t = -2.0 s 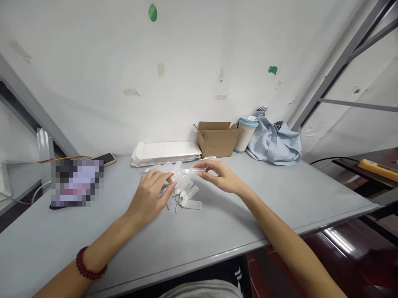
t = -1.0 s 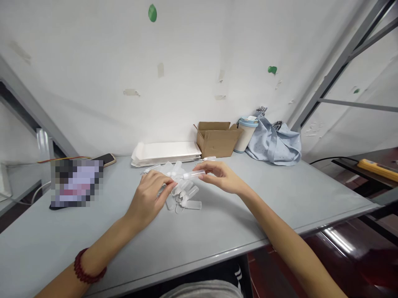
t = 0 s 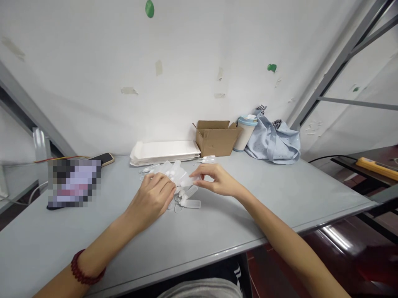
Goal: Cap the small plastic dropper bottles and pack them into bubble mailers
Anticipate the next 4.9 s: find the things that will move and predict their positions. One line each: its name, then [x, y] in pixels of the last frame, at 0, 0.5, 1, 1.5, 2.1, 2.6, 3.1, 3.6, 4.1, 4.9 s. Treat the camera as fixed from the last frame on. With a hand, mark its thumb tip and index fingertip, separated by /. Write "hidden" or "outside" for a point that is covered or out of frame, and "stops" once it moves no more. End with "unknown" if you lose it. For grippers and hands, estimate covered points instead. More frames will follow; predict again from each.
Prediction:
small clear dropper bottle: [208, 161] [208, 161] [208, 161] [206, 162] [207, 165] [198, 175] [198, 179] [196, 182] [191, 187] hidden
left hand: [173, 188]/[174, 190] [174, 189]/[176, 193] [173, 187]/[176, 191] [156, 170]/[157, 173] [165, 175]/[167, 174] [171, 181]/[173, 173] [175, 184]/[178, 185] [177, 185]/[179, 189] [177, 189]/[180, 194] [165, 176]/[167, 178]
right hand: [193, 183]/[190, 180] [190, 186]/[189, 184] [186, 187]/[186, 185] [208, 165]/[203, 160] [207, 166]/[205, 164] [192, 176]/[190, 176] [191, 181]/[189, 182] [189, 185]/[187, 186] [186, 190]/[185, 190] [206, 166]/[203, 158]

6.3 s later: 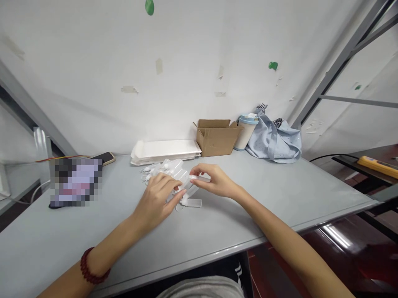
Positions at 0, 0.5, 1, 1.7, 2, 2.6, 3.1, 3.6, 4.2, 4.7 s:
small clear dropper bottle: [198, 177] [192, 184] [194, 186] [191, 188] [190, 188] [188, 182] [186, 179] hidden hidden hidden
left hand: [182, 190]/[183, 187] [179, 184]/[181, 191] [182, 185]/[184, 194] [182, 188]/[184, 197] [181, 190]/[184, 195] [174, 188]/[179, 193] [173, 184]/[177, 186] [168, 177]/[170, 179] [169, 179]/[170, 183] [170, 180]/[171, 185]
right hand: [192, 180]/[192, 179] [189, 190]/[187, 188] [187, 190]/[187, 191] [184, 193]/[187, 193] [183, 195]/[185, 190] [188, 185]/[186, 183] [186, 184]/[185, 180] [188, 170]/[178, 163] [192, 158]/[185, 150] [190, 151]/[188, 154]

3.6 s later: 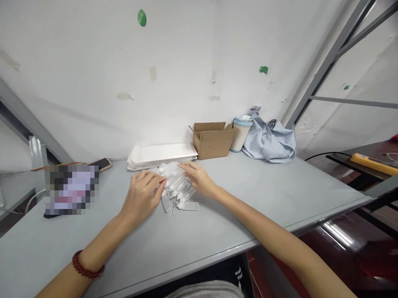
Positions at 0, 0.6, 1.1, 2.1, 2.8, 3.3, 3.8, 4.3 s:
white bubble mailer: [164, 152] [164, 152] [160, 153] [188, 216] [188, 184] [179, 184] [198, 191] [209, 168]
right hand: [185, 173]/[175, 166] [188, 162]/[181, 154] [187, 154]/[185, 158] [198, 162]/[191, 163] [193, 159]/[193, 160] [194, 172]/[193, 146] [182, 215]/[169, 179] [199, 174]/[195, 161]

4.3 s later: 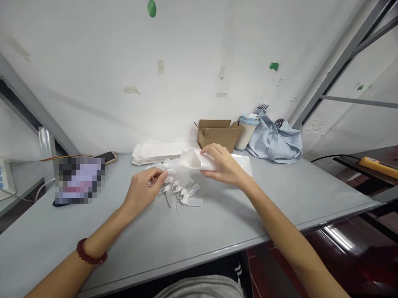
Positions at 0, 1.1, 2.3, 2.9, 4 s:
white bubble mailer: [216, 165] [213, 168] [219, 165] [209, 178] [215, 169]
small clear dropper bottle: [193, 202] [193, 202] [193, 202] [193, 202] [195, 213]
small clear dropper bottle: [169, 174] [173, 166] hidden hidden hidden
left hand: [168, 172]/[166, 181] [163, 168]/[164, 172] [162, 173]/[161, 181] [173, 179]/[180, 177] [188, 213]/[192, 211]
right hand: [203, 170]/[200, 157] [200, 175]/[196, 163] [204, 169]/[201, 157] [191, 187]/[186, 174] [200, 173]/[196, 162]

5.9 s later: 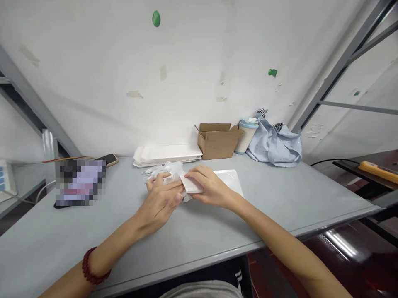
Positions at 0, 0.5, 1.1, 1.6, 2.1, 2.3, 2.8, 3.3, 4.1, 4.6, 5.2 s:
white bubble mailer: [210, 182] [203, 181] [208, 181] [212, 183] [224, 170] [227, 161] [229, 170] [228, 169] [229, 168] [229, 168] [232, 171]
left hand: [182, 193]/[193, 194] [172, 186]/[182, 185] [170, 182]/[167, 180] [179, 190]/[190, 181] [185, 179]/[190, 171] [198, 164]/[196, 150] [202, 168]/[205, 168] [180, 154]/[181, 151] [178, 156]/[184, 153] [177, 155]/[184, 152] [176, 147]/[182, 146]
right hand: [190, 191]/[184, 180] [191, 192]/[185, 171] [192, 183]/[182, 173] [197, 185]/[187, 187] [194, 173]/[200, 159] [202, 166]/[207, 153] [211, 171]/[212, 164] [207, 177]/[208, 170] [206, 175]/[207, 171] [205, 176]/[207, 172] [206, 169]/[206, 159]

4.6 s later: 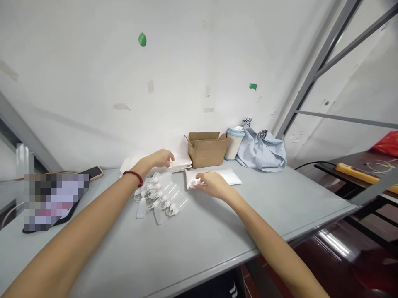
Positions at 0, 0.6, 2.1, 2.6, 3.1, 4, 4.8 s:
white bubble mailer: [156, 163] [154, 161] [191, 190] [199, 177] [201, 177] [202, 181] [198, 177]
small clear dropper bottle: hidden hidden hidden hidden [152, 194] [156, 179] hidden
left hand: [166, 165]/[174, 161] [165, 158]/[171, 156] [167, 199]/[166, 204] [151, 181]/[149, 187] [156, 193]/[154, 200] [146, 181]/[145, 187] [162, 205]/[159, 208]
right hand: [195, 185]/[197, 181] [195, 179]/[196, 168] [179, 209]/[167, 182] [192, 180]/[185, 172] [192, 180]/[187, 168] [190, 188]/[183, 174] [190, 181]/[186, 168]

